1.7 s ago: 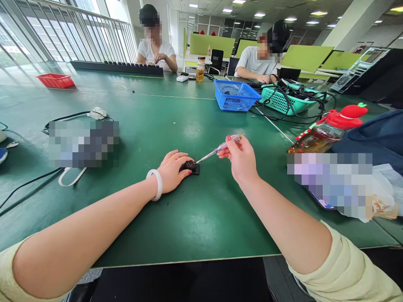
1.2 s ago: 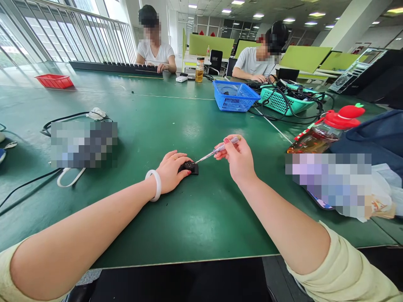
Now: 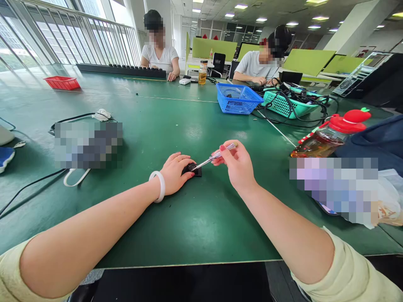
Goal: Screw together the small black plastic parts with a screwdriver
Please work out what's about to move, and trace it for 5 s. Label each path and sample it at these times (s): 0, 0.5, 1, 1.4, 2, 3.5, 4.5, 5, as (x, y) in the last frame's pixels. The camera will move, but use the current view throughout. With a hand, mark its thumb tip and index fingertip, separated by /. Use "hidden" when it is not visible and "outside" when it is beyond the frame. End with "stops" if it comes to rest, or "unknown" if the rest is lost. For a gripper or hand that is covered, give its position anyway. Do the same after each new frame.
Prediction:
clear-handled screwdriver: (215, 156) (208, 172) (188, 199) (190, 194) (193, 194) (220, 151) (220, 159) (218, 157)
right hand: (219, 144)/(222, 149) (203, 175)/(202, 173) (184, 212)/(187, 213) (185, 210)/(187, 209) (187, 202)/(188, 201) (222, 147)/(222, 150) (222, 153)/(222, 154) (218, 155)/(218, 154)

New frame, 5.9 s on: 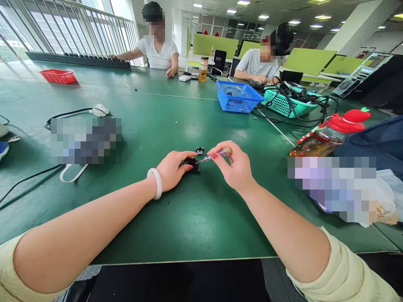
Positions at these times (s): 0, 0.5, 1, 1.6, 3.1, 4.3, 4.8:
clear-handled screwdriver: (213, 156) (225, 145) (216, 148) (222, 155) (221, 157) stops
small black plastic housing: (192, 165) (190, 164) (190, 164) (193, 165) (129, 138) stops
flat black plastic cover: hidden (185, 150) (175, 162) (166, 161) hidden hidden hidden
left hand: (189, 163)/(196, 155) (181, 153)/(187, 146) (177, 165)/(174, 161) (194, 169)/(200, 163) (121, 127)/(126, 126) (125, 133)/(130, 126) (126, 133)/(132, 124)
right hand: (211, 152)/(214, 154) (227, 143)/(227, 144) (214, 148)/(212, 149) (225, 145)/(223, 151) (221, 148)/(220, 154) stops

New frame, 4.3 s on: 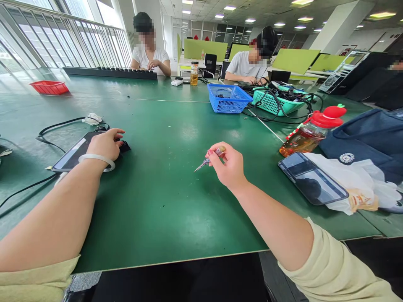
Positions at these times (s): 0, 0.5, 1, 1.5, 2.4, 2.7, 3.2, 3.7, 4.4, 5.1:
clear-handled screwdriver: (210, 159) (209, 160) (209, 160) (209, 160) (208, 161) (208, 161) (208, 161) (209, 159) (209, 161) (201, 167)
small black plastic housing: hidden hidden hidden hidden (128, 145) (129, 144) (128, 146) (140, 145) (184, 169) (184, 169)
left hand: (119, 141)/(123, 133) (120, 141)/(125, 131) (123, 146)/(114, 143) unknown
right hand: (209, 151)/(209, 157) (208, 152)/(208, 158) (208, 152)/(208, 159) (208, 153)/(208, 158) (208, 152)/(208, 158) (207, 152)/(207, 159) (207, 152)/(207, 159) (208, 152)/(207, 158) (209, 157)/(207, 159) (202, 167)/(199, 169)

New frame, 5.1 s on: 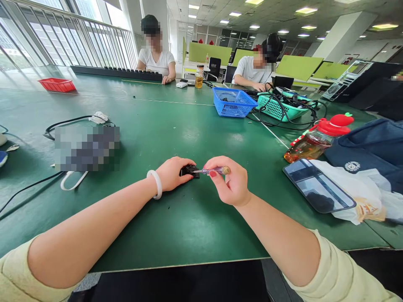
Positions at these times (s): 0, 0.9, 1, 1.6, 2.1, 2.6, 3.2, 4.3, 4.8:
clear-handled screwdriver: (211, 170) (208, 172) (207, 173) (196, 190) (188, 193) (208, 174) (188, 198) (219, 166) (220, 159)
right hand: (212, 170)/(208, 172) (205, 174)/(202, 175) (203, 176)/(201, 178) (189, 195)/(190, 199) (182, 203)/(185, 204) (206, 173)/(205, 181) (179, 210)/(185, 208) (219, 159)/(217, 170) (223, 146)/(220, 158)

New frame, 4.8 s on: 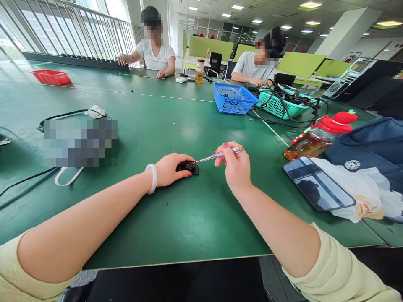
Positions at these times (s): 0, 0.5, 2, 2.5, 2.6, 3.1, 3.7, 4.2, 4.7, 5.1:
clear-handled screwdriver: (219, 155) (219, 155) (220, 155) (220, 153) (220, 153) (215, 157) (221, 154) (219, 157) (211, 160) (215, 160)
right hand: (223, 141)/(219, 154) (224, 140)/(220, 153) (225, 143)/(225, 152) (222, 141)/(222, 151) (223, 142)/(223, 151) (224, 148)/(225, 152) (224, 138)/(224, 151) (219, 143)/(218, 157) (214, 142)/(215, 156) (217, 148)/(212, 160)

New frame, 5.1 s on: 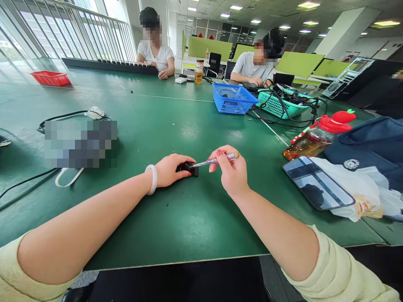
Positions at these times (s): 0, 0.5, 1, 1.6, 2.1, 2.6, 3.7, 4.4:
clear-handled screwdriver: (215, 160) (215, 165) (215, 167) (199, 193) (211, 170) (218, 159) (220, 160) (227, 153)
left hand: (190, 173)/(195, 164) (191, 173)/(195, 164) (191, 173)/(195, 163) (190, 172)/(195, 163) (191, 173)/(195, 155) (190, 174)/(196, 152) (190, 174)/(197, 153) (177, 162)/(182, 154)
right hand: (217, 148)/(213, 160) (215, 157)/(211, 168) (216, 162)/(213, 173) (196, 188)/(194, 195) (208, 169)/(206, 175) (219, 149)/(218, 154) (220, 151)/(219, 153) (232, 143)/(230, 146)

